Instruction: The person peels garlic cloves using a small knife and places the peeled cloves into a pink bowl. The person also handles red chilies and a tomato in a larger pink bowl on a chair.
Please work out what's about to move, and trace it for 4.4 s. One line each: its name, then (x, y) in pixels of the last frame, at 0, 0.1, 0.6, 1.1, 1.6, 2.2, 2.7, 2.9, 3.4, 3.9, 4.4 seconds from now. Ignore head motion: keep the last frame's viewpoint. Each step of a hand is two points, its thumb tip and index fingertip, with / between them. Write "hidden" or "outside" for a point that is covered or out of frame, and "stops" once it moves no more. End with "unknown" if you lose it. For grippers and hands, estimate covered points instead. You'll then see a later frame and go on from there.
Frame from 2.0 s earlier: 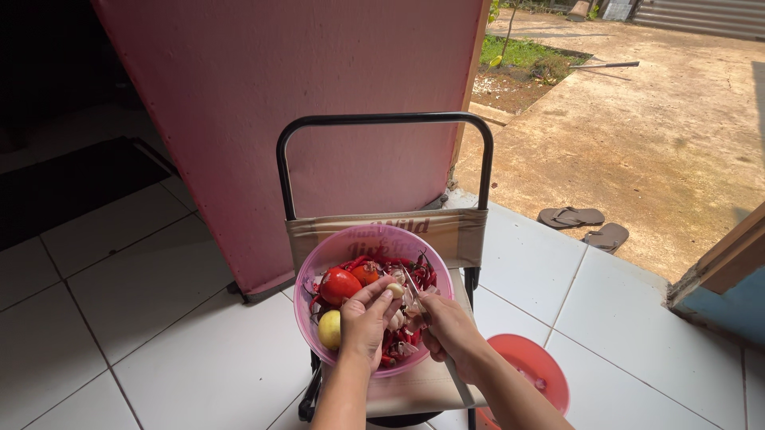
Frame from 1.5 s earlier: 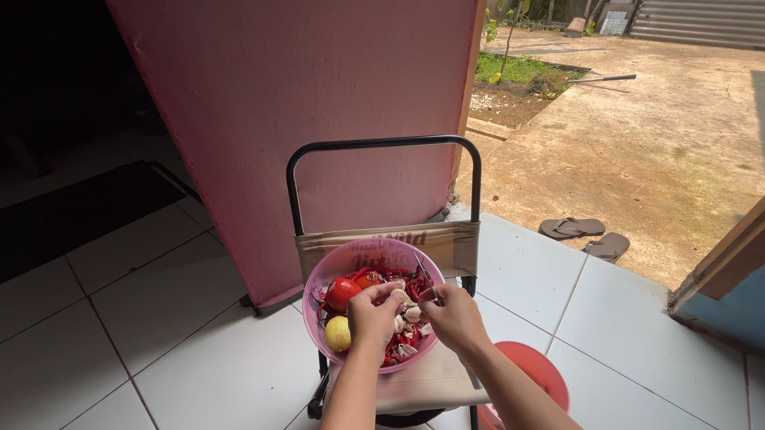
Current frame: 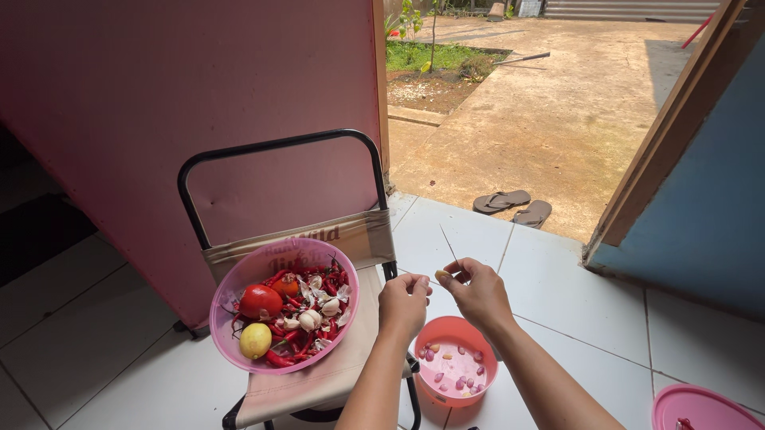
small knife: (455, 258) (464, 260) (497, 269) (495, 282) (489, 298) (476, 304) (479, 309) (483, 305) (476, 285) (454, 258) (429, 250)
garlic clove: (441, 276) (450, 277) (487, 285) (484, 294) (480, 308) (468, 310) (448, 328) stops
left hand: (425, 277)/(428, 284) (434, 279)/(437, 285) (462, 299)/(462, 301) (467, 310)/(465, 309) (459, 323)/(462, 313) (453, 328)/(455, 319) (445, 339)/(444, 330) (441, 337)/(446, 331) (441, 304)/(435, 307) (416, 284)/(412, 286) (393, 277)/(389, 282)
right hand: (438, 276)/(448, 276) (447, 277)/(457, 279) (481, 288)/(487, 290) (480, 299)/(487, 301) (477, 315)/(483, 317) (466, 317)/(473, 322) (476, 322)/(476, 320) (481, 321)/(481, 320) (477, 300)/(473, 303) (455, 276)/(453, 278) (433, 270)/(429, 271)

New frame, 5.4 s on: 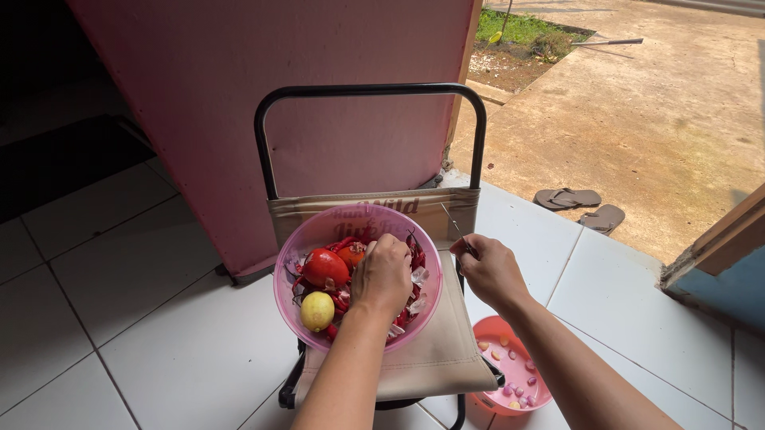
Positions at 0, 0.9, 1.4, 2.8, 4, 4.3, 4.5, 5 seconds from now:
small knife: (457, 229) (409, 238) (387, 254) (375, 263) (389, 250) stops
left hand: (409, 257)/(408, 257) (360, 274)/(363, 272) (359, 310)/(363, 300) (373, 267)/(375, 268) (383, 273)/(387, 268) (374, 272)/(368, 253) (389, 276)/(381, 265) (375, 267)/(381, 258)
right hand: (463, 251)/(457, 252) (417, 259)/(412, 258) (400, 274)/(402, 271) (386, 266)/(382, 255) (402, 256)/(396, 278) (401, 251)/(403, 278) (398, 256)/(391, 274) (399, 255)/(394, 272)

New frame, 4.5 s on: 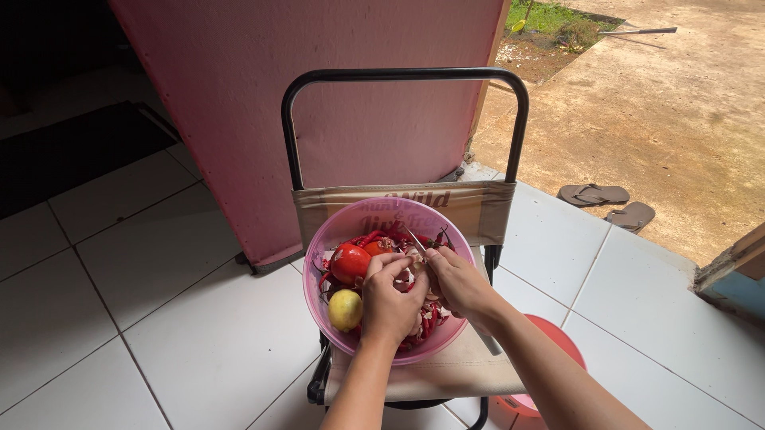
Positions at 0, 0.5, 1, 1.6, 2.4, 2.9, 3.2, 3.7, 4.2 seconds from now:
small knife: (421, 246) (418, 241) (420, 243) (408, 258) (408, 259) (408, 260) (411, 253) (412, 251) (403, 261)
garlic clove: (414, 260) (405, 257) (388, 254) (400, 259) (402, 260) (403, 261) (402, 256) (403, 257) (396, 261)
left hand: (422, 272)/(413, 260) (408, 261)/(412, 252) (381, 254)/(385, 239) (402, 261)/(401, 250) (402, 260)/(404, 256) (402, 261)/(406, 257) (398, 260)/(404, 251) (393, 259)/(391, 253) (392, 260)/(389, 254)
right hand: (432, 251)/(424, 269) (432, 249)/(426, 267) (430, 248)/(425, 253) (425, 269)/(407, 252) (418, 262)/(406, 248) (414, 262)/(402, 248) (424, 261)/(407, 252) (428, 263)/(411, 252) (413, 269)/(408, 250)

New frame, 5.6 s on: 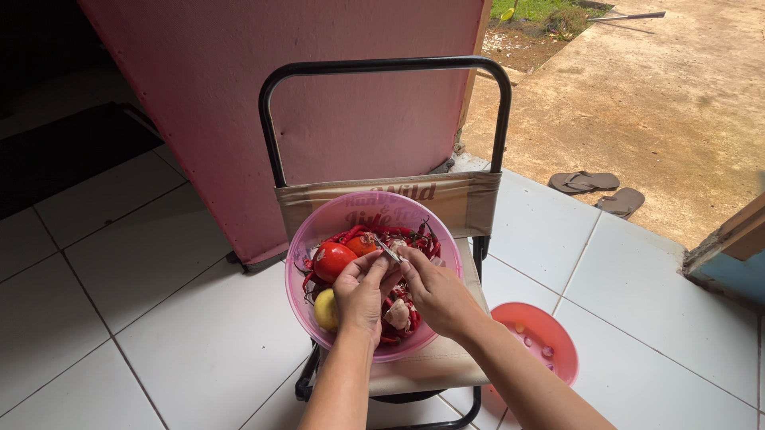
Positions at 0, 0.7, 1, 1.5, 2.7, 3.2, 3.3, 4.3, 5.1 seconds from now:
small knife: (388, 251) (389, 251) (401, 247) (398, 250) (420, 233) (398, 249) (398, 252) (400, 252) (398, 261)
garlic clove: (386, 257) (386, 257) (391, 258) (393, 255) (393, 258) (389, 253) (389, 253) (391, 251) (386, 275)
left hand: (383, 256)/(383, 252) (385, 258)/(383, 251) (388, 258)/(388, 242) (392, 254)/(392, 256) (386, 256)/(391, 245) (385, 256)/(384, 246) (386, 256)/(383, 247) (384, 256)/(379, 248) (382, 268)/(361, 240)
right hand: (404, 263)/(398, 248) (404, 261)/(399, 247) (414, 256)/(400, 252) (412, 256)/(396, 256) (430, 244)/(416, 238) (409, 258)/(409, 252) (407, 261)/(404, 249) (410, 257)/(395, 246) (404, 261)/(414, 232)

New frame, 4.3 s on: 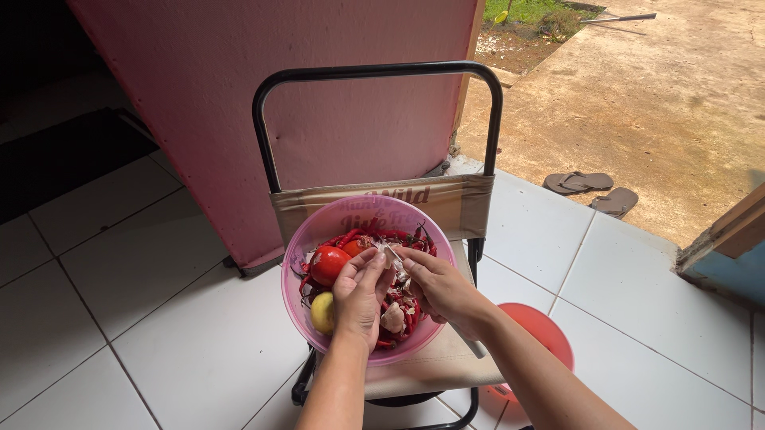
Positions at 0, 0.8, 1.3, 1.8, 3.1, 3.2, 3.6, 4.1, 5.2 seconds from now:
garlic clove: (386, 254) (381, 278) (387, 252) (384, 255) (383, 258) (383, 257) (384, 261) (386, 263) (385, 256)
left hand: (379, 259)/(374, 252) (378, 271)/(356, 244) (377, 259)/(373, 252) (382, 261)/(374, 258) (384, 264)/(381, 247) stops
right hand: (405, 261)/(390, 250) (400, 265)/(409, 235) (413, 260)/(396, 246) (405, 266)/(389, 253) (417, 260)/(412, 267) (416, 260)/(415, 268) (402, 272)/(389, 255) (402, 267)/(388, 251) (411, 269)/(395, 251)

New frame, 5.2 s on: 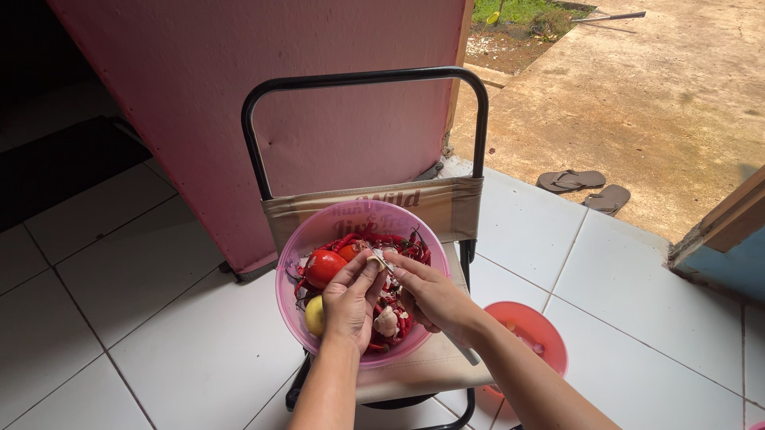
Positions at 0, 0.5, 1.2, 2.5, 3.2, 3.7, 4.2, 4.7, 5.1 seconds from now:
small knife: (384, 263) (390, 259) (383, 268) (378, 267) (405, 252) (421, 247) (431, 255) (482, 234) (531, 241)
garlic clove: (375, 259) (377, 261) (376, 259) (373, 266) (380, 269) (403, 270) (423, 273) (481, 265) (526, 267)
left hand: (372, 264)/(370, 253) (370, 266)/(369, 249) (370, 265)/(368, 256) (370, 267)/(369, 257) (380, 272)/(378, 252) (405, 281)/(386, 256) (429, 272)/(412, 255) (412, 262)/(402, 245) (449, 281)/(422, 232)
right hand: (399, 272)/(384, 254) (403, 269)/(388, 254) (393, 273)/(382, 256) (393, 279)/(384, 264) (405, 268)/(402, 277) (429, 286)/(427, 260) (429, 286)/(428, 268) (480, 275)/(484, 259) (525, 276)/(527, 264)

